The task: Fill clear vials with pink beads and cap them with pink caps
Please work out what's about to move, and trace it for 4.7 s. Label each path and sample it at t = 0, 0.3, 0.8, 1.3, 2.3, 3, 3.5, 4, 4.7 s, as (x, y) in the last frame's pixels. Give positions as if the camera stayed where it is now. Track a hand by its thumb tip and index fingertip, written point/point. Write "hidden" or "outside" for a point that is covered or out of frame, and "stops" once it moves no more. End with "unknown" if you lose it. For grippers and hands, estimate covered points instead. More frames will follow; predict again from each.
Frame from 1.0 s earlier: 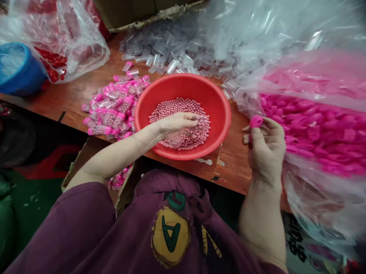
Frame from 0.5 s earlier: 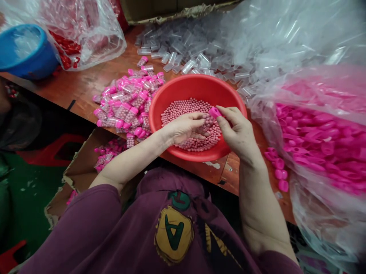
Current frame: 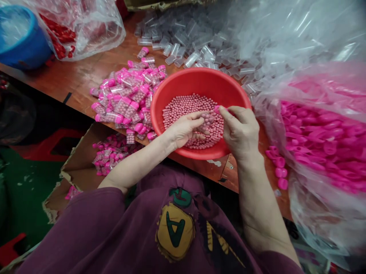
clear plastic vial: (208, 119) (206, 120) (206, 124) (205, 127) (207, 129) (104, 120) hidden hidden hidden
pink cap: (217, 110) (219, 110) (211, 116) (210, 122) (211, 123) (107, 113) hidden hidden hidden
clear plastic vial: hidden hidden hidden hidden hidden (187, 140) (202, 122) (211, 123) (225, 125)
left hand: (208, 117)/(213, 113) (206, 120)/(213, 114) (208, 120)/(212, 117) (211, 123)/(213, 119) (214, 126)/(212, 119) (120, 112)/(127, 110) (197, 120)/(200, 120) (186, 109)/(187, 111) (226, 135)/(227, 129)
right hand: (224, 117)/(215, 109) (223, 115)/(219, 107) (215, 119)/(211, 115) (215, 128)/(208, 124) (198, 134)/(210, 113) (207, 128)/(204, 124) (199, 133)/(197, 123) (255, 139)/(252, 133) (250, 154)/(251, 153)

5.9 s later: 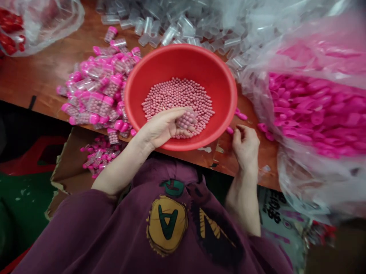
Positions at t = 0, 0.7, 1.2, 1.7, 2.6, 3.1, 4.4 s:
pink cap: hidden (254, 106) (193, 105) (192, 105) (195, 111) (193, 109) hidden
left hand: (188, 110)/(195, 112) (187, 127)/(195, 109) (193, 108)/(195, 107) (191, 106)/(194, 106) (197, 111)/(194, 111) (201, 106)/(196, 110) (152, 49)/(158, 50)
right hand: (237, 131)/(235, 127) (252, 106)/(253, 100) (196, 107)/(193, 97) (198, 109)/(192, 103) (200, 114)/(202, 102) (179, 121)/(190, 105) (185, 121)/(182, 120)

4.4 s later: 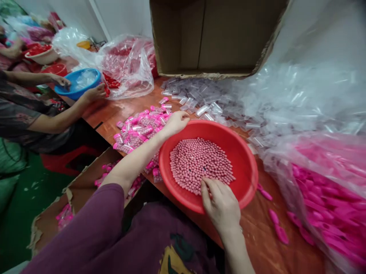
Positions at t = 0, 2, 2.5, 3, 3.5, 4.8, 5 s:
clear plastic vial: hidden hidden hidden (191, 105) (201, 110) (191, 145) (191, 145)
left hand: (188, 120)/(191, 120) (195, 117)/(192, 108) (193, 112)/(192, 107) (192, 113)/(190, 109) (199, 116)/(201, 116) unknown

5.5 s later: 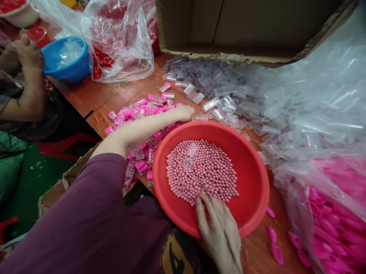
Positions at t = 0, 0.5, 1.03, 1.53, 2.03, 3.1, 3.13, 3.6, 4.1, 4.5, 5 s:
clear plastic vial: hidden hidden hidden (208, 116) (203, 163) (202, 166) stops
clear plastic vial: hidden hidden hidden hidden hidden hidden hidden hidden (212, 118) (224, 119) (185, 156)
left hand: (188, 122)/(189, 118) (192, 124)/(193, 118) (204, 124)/(206, 115) (206, 121)/(207, 115) (201, 161)/(200, 163) (192, 123)/(195, 117) (192, 123)/(195, 117) (204, 123)/(205, 113) (207, 122)/(207, 119) (214, 118)/(220, 111) (210, 146)/(212, 148)
right hand: (202, 202)/(198, 196) (201, 201)/(195, 197) (179, 226)/(173, 220) (180, 224)/(174, 215) (181, 222)/(175, 211) (182, 220)/(175, 208) (181, 220)/(175, 208) (180, 221)/(174, 207) (180, 220)/(173, 209) stops

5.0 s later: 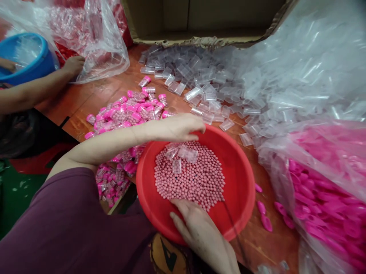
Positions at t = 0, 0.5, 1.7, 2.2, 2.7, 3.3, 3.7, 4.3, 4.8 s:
clear plastic vial: (177, 166) (177, 166) (177, 166) (177, 166) (170, 180) (166, 191) stops
clear plastic vial: (192, 156) (192, 156) (192, 156) (192, 156) (192, 156) hidden hidden (189, 179) (189, 172)
clear plastic vial: hidden hidden (213, 96) (181, 157) (175, 167) hidden hidden hidden hidden
left hand: (195, 135)/(198, 137) (195, 127)/(204, 124) (211, 98)/(217, 95) (178, 162)/(178, 164) (166, 177)/(165, 175) (182, 161)/(186, 158) (167, 172)/(173, 171) (186, 194)/(195, 167) (195, 190)/(196, 175)

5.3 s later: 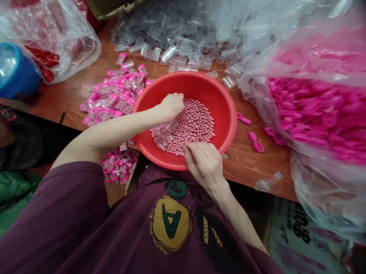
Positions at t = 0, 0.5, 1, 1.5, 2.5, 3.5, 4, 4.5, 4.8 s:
clear plastic vial: (199, 119) (216, 119) (202, 118) (194, 130) (186, 130) (185, 133) stops
pink cap: hidden hidden (248, 108) (201, 120) (197, 117) (188, 125) (189, 127) (188, 125) (190, 128)
left hand: (177, 104)/(178, 106) (209, 127)/(212, 126) (204, 123)/(210, 116) (194, 127)/(201, 127) (186, 124)/(191, 128) (188, 125)/(191, 133) (189, 126)/(189, 135) (186, 124)/(193, 126) (184, 124)/(193, 126)
right hand: (185, 146)/(180, 143) (248, 120)/(248, 112) (246, 113)/(245, 108) (202, 121)/(202, 114) (199, 120)/(194, 113) (192, 127)/(188, 123) (194, 129)/(189, 125) (194, 126)/(189, 125) (196, 131)/(188, 128)

